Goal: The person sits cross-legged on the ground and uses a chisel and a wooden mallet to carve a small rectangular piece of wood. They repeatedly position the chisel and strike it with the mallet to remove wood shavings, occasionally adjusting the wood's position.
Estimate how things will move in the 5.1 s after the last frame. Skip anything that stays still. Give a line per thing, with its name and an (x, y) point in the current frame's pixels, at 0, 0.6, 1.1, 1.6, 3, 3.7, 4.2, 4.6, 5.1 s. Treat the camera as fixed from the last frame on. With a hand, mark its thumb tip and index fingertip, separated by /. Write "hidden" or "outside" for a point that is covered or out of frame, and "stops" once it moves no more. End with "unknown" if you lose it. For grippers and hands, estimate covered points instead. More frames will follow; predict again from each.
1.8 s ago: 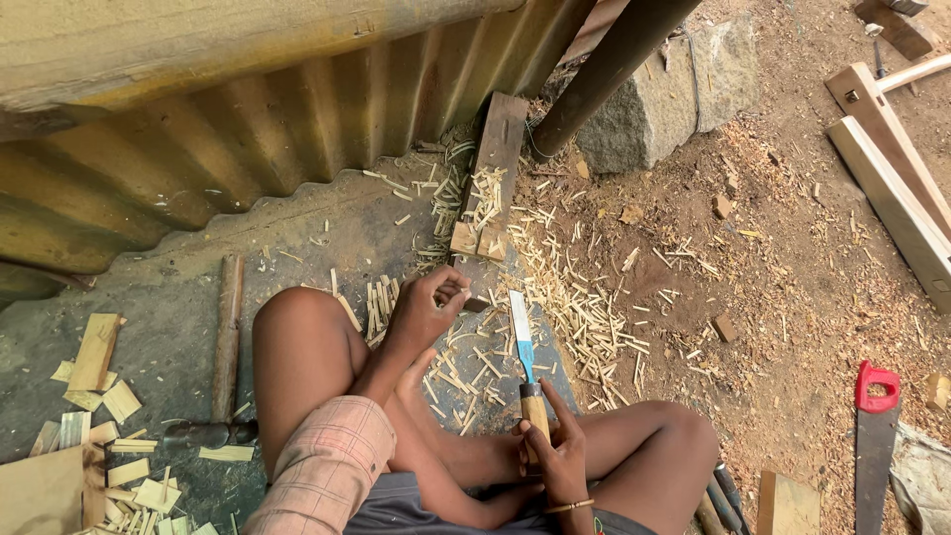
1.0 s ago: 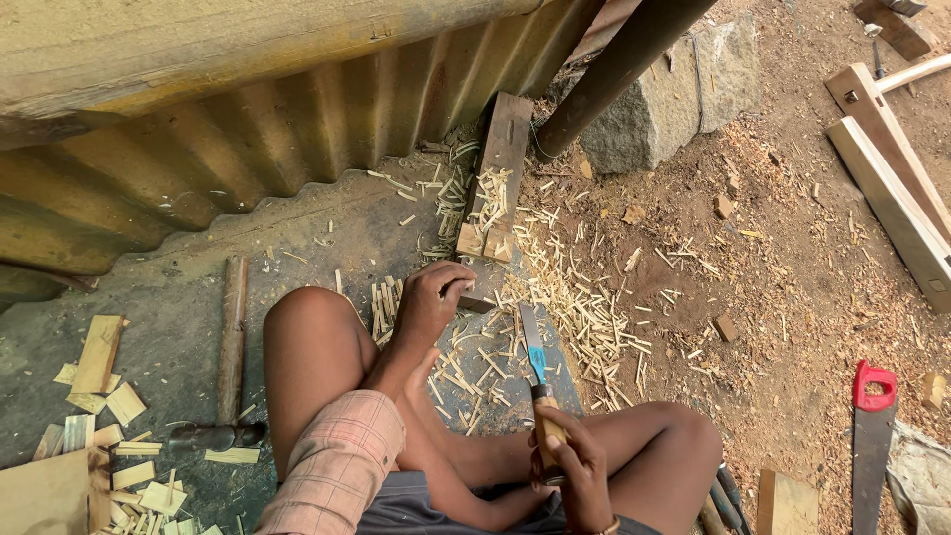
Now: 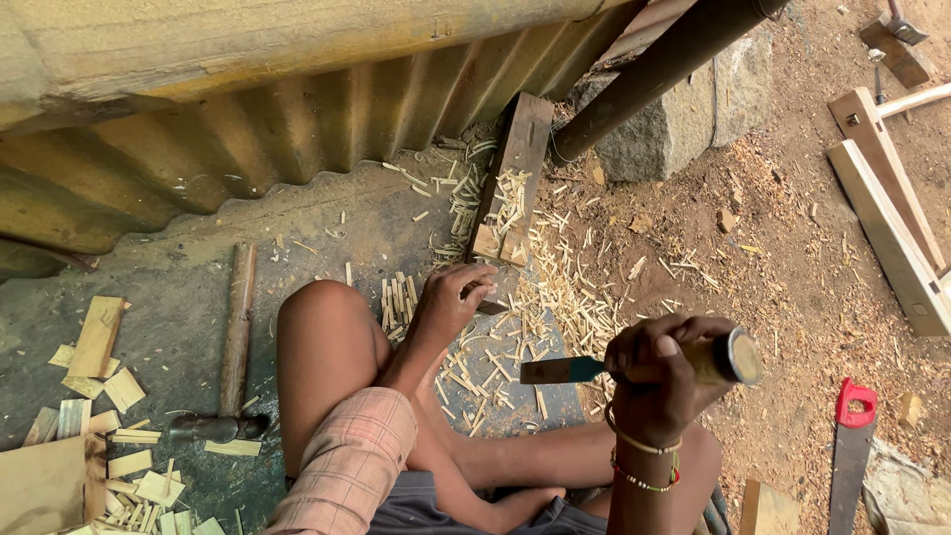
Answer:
blue-bladed chisel with wooden handle: (624, 366) (603, 317) (570, 272) (568, 266) (570, 259) (582, 319) (622, 311) (597, 383) (566, 432)
small thin wooden stick: (487, 288) (498, 301) (501, 298) (498, 290) hidden (506, 300) (500, 288) (488, 280) (462, 265)
left hand: (490, 290)/(493, 273) (492, 290)/(493, 283) (494, 288)/(497, 278) (490, 285)/(495, 273) (499, 289)/(504, 274) (500, 289)/(501, 281) (486, 283)/(495, 277) (480, 283)/(491, 262) (470, 277)/(477, 257)
right hand: (662, 338)/(682, 335) (633, 280)/(648, 301) (583, 232)/(603, 246) (582, 223)/(600, 236) (567, 214)/(585, 220) (596, 291)/(611, 302) (596, 304)/(628, 259) (599, 441)/(617, 397) (546, 496)/(556, 460)

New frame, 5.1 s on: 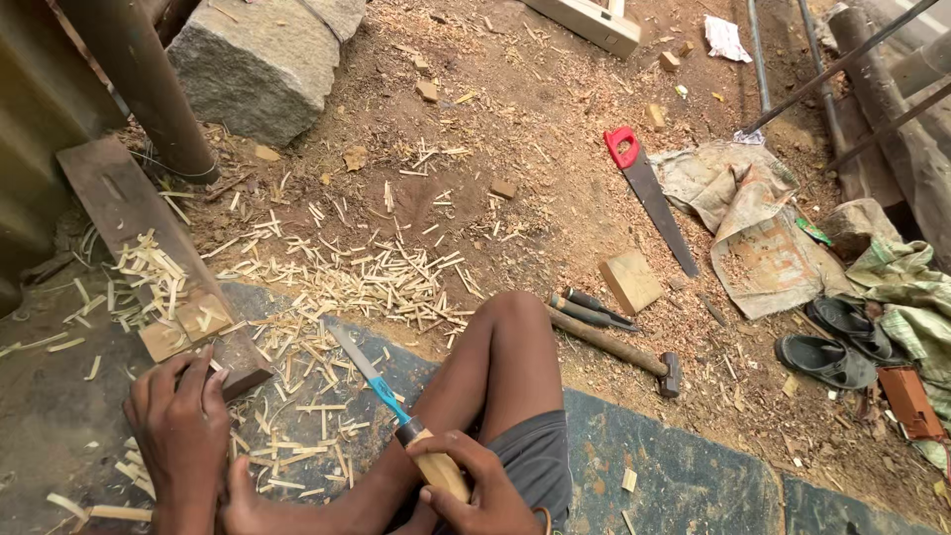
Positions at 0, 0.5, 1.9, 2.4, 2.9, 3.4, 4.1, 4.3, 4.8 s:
blue-bladed chisel with wooden handle: (409, 428) (378, 448) (331, 435) (336, 424) (320, 425) (307, 432) (343, 427) (340, 434) (332, 435)
small thin wooden stick: (214, 364) (221, 349) (242, 343) (242, 343) (242, 343) (220, 356) (223, 360) (218, 365) (204, 362)
left hand: (221, 376)/(207, 354) (229, 368)/(208, 353) (322, 439)/(261, 389) (304, 419)/(254, 376) (318, 422)/(259, 384) (224, 398)/(196, 381) (243, 377)/(219, 382) (232, 386)/(211, 379) (286, 423)/(258, 386)
right hand: (431, 497)/(419, 457) (419, 502)/(391, 449) (346, 465)/(338, 407) (351, 454)/(350, 408) (346, 456)/(339, 411) (330, 458)/(321, 412) (368, 455)/(358, 408) (362, 459)/(352, 412) (351, 457)/(342, 411)

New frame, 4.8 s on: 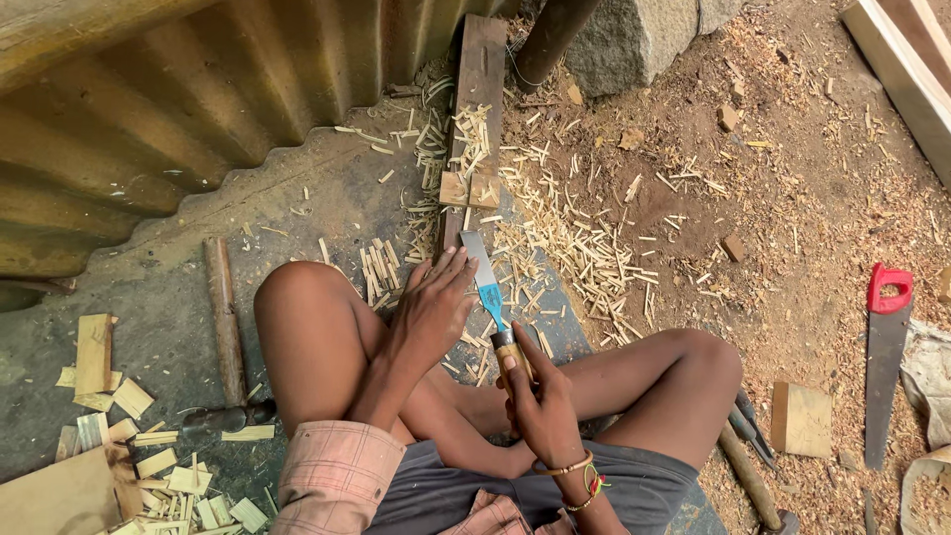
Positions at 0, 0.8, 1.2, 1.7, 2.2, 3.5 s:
blue-bladed chisel with wooden handle: (501, 334) (483, 318) (484, 318) (518, 331) (512, 319) (511, 332)
small thin wooden stick: (467, 218) (467, 218) (467, 218) (464, 223) (429, 224) (471, 221)
left hand: (469, 300)/(471, 259) (483, 310)/(470, 243) (470, 281)/(444, 226) (455, 235)/(451, 226) (419, 240)/(415, 233) (466, 235)/(459, 238)
right hand: (506, 361)/(516, 322) (483, 350)/(497, 313) (492, 350)/(500, 312) (526, 362)/(534, 323) (523, 343)/(524, 309) (520, 359)/(526, 324)

